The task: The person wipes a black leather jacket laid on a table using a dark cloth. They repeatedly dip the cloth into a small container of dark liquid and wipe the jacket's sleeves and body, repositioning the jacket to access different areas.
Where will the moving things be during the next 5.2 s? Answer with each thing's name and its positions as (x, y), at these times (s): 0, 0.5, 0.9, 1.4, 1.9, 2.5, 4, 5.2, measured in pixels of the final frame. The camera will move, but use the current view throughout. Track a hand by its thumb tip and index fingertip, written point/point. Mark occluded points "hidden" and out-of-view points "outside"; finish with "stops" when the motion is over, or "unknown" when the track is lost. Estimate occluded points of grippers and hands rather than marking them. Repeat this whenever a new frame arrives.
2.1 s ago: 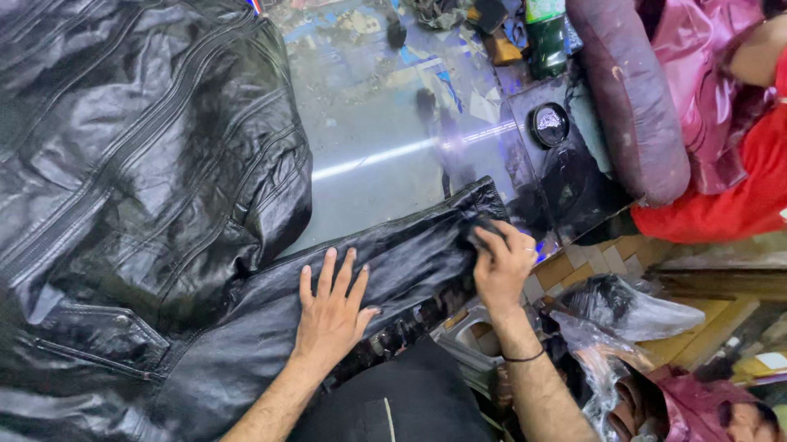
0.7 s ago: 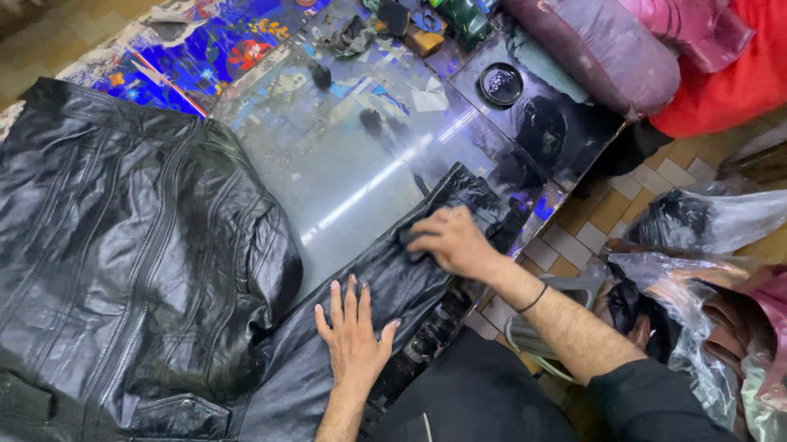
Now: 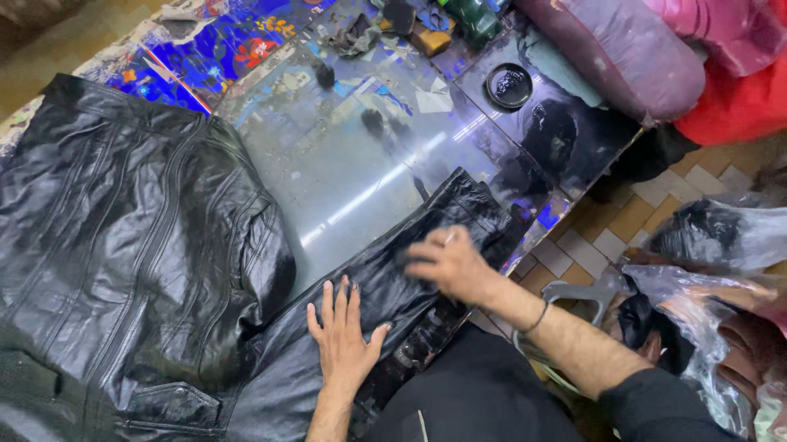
dark wiping cloth: (412, 259) (441, 189) (472, 229) (590, 103) (569, 116) (582, 140) (346, 259) (333, 259)
left hand: (387, 328)/(354, 286) (391, 325)/(353, 282) (394, 323)/(355, 278) (394, 327)/(361, 292) (394, 327)/(364, 294) (386, 341)/(366, 304) (370, 378)/(363, 331) (283, 366)/(264, 333)
right hand: (437, 259)/(416, 255) (436, 224)/(419, 216) (481, 250)/(463, 244) (573, 119)/(578, 98) (591, 124)/(580, 110) (579, 147)/(581, 129) (369, 256)/(351, 245) (329, 288)/(314, 271)

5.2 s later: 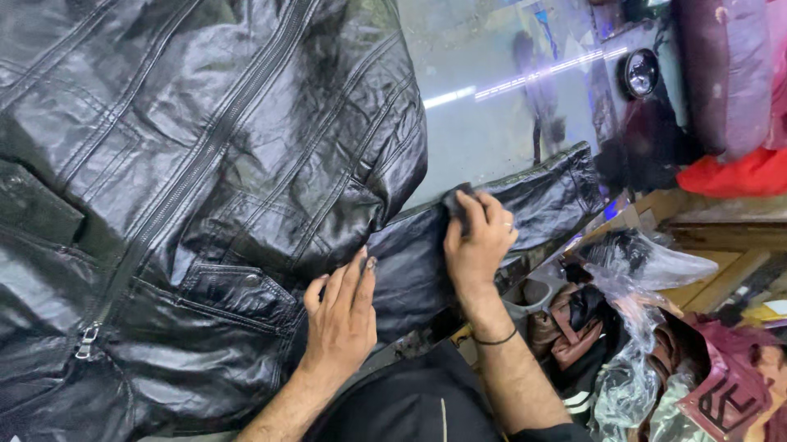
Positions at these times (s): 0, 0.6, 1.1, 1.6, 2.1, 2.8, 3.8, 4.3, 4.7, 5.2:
black leather jacket: (228, 190) (228, 190) (228, 190) (228, 190) (228, 190) (133, 144) (180, 132) stops
dark wiping cloth: (459, 204) (406, 224) (372, 231) (426, 230) (445, 245) (459, 232) (404, 189) (375, 177) (347, 204) (386, 174)
left hand: (368, 300)/(370, 262) (352, 295)/(328, 246) (348, 301)/(329, 254) (370, 254)/(380, 236) (285, 101)/(279, 78) outside (338, 214)/(356, 169) (329, 213)/(340, 161) (307, 208)/(308, 178) (314, 205)/(310, 158)
right hand: (435, 231)/(432, 208) (404, 248)/(387, 235) (383, 251)/(368, 235) (421, 246)/(424, 223) (432, 257)/(442, 235) (461, 245)/(467, 222) (408, 209)/(395, 194) (382, 202)/(365, 191) (368, 226)/(349, 212) (392, 203)/(380, 188)

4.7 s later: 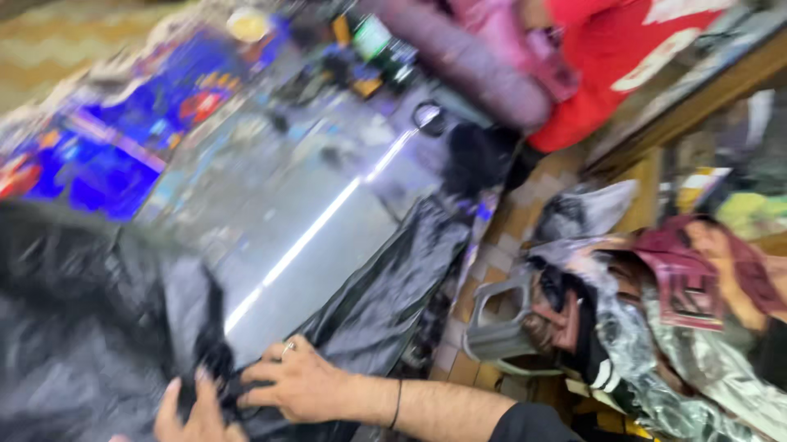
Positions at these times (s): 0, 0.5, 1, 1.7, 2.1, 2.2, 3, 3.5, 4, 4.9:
dark wiping cloth: (243, 383) (276, 329) (292, 340) (409, 243) (433, 208) (442, 203) (510, 101) (502, 149) (500, 161) (465, 233)
left hand: (227, 397)/(212, 370) (229, 392)/(204, 353) (282, 403)/(232, 380) (292, 397)/(245, 376) (313, 409)/(270, 393) (324, 414)/(281, 404) (419, 362)/(399, 348) (443, 296)/(436, 277) (448, 271)/(435, 259) outside
right hand: (276, 390)/(248, 390) (297, 350)/(275, 345) (307, 358)/(287, 342) (409, 259)/(393, 253) (439, 227)/(426, 218) (456, 208)/(443, 199) (503, 121)/(503, 104) (509, 156)/(505, 145) (500, 177)/(495, 166) (484, 231)/(466, 213)

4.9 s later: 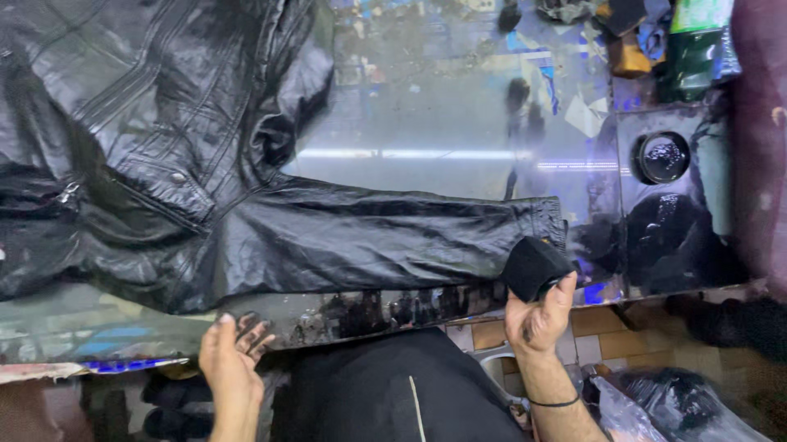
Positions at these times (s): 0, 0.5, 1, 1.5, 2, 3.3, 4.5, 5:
black leather jacket: (172, 98) (181, 106) (217, 121) stops
dark wiping cloth: (535, 268) (502, 259) (440, 280) (444, 236) (370, 222) (403, 218) (369, 225) (336, 228)
left hand: (229, 317)/(236, 315) (172, 298)/(174, 304) (232, 299)/(236, 277) (286, 322)/(312, 279) (287, 322)/(313, 282) (290, 294)/(302, 269) (274, 298)/(277, 257) (271, 299)/(278, 260)
right hand: (554, 282)/(556, 253) (524, 275)/(525, 247) (448, 291)/(464, 271) (424, 247)/(420, 232) (398, 221)/(386, 212) (404, 242)/(393, 230) (366, 237)/(358, 218) (355, 240)/(335, 230)

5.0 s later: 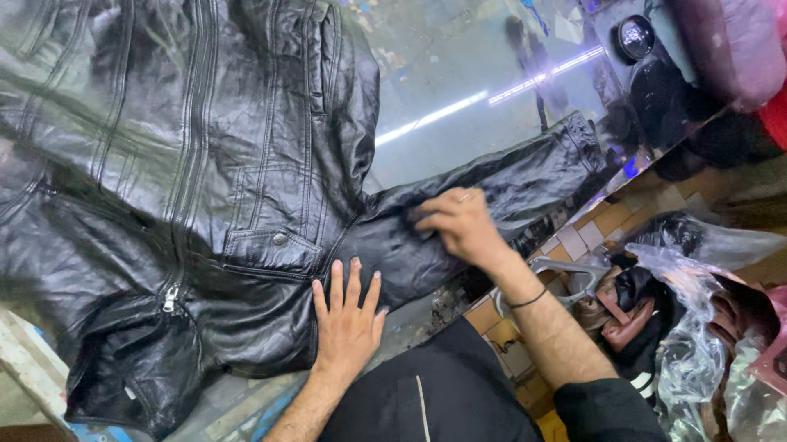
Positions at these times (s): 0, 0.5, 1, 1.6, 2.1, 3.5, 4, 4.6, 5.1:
dark wiping cloth: (422, 219) (509, 211) (465, 240) (479, 230) (483, 208) (376, 217) (425, 223) (356, 228) (386, 213)
left hand: (386, 313)/(377, 275) (388, 315)/(379, 275) (390, 316)/(385, 278) (383, 320)/(388, 283) (385, 322)/(390, 284) (344, 223)/(346, 174) (343, 229)/(352, 183) (361, 276)/(323, 252) (350, 296)/(310, 279)
right hand: (443, 222)/(424, 220) (508, 227)/(496, 218) (473, 252)/(458, 252) (511, 234)/(498, 223) (469, 229)/(456, 217) (398, 224)/(383, 215) (437, 230)/(418, 228) (367, 224)/(356, 215) (380, 232)/(370, 217)

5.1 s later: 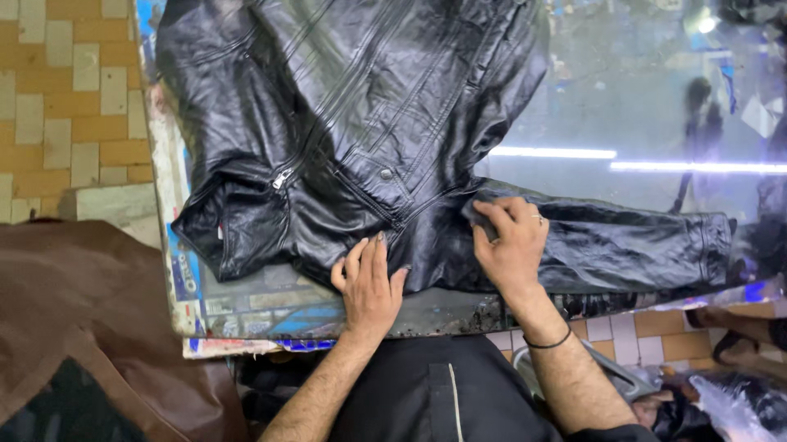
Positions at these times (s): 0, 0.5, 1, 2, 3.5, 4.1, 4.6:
black leather jacket: (375, 110) (375, 110) (374, 125) (380, 134) stops
dark wiping cloth: (480, 212) (410, 241) (477, 222) (397, 296) (378, 330) (386, 290) (409, 264)
left hand: (405, 270)/(381, 236) (412, 279)/(385, 237) (381, 317)/(365, 301) (354, 294)/(354, 287) stops
right hand: (465, 227)/(464, 208) (427, 237)/(420, 224) (471, 230)/(475, 213) (408, 293)/(393, 278) (396, 328)/(379, 315) (395, 296)/(386, 277) (426, 257)/(418, 242)

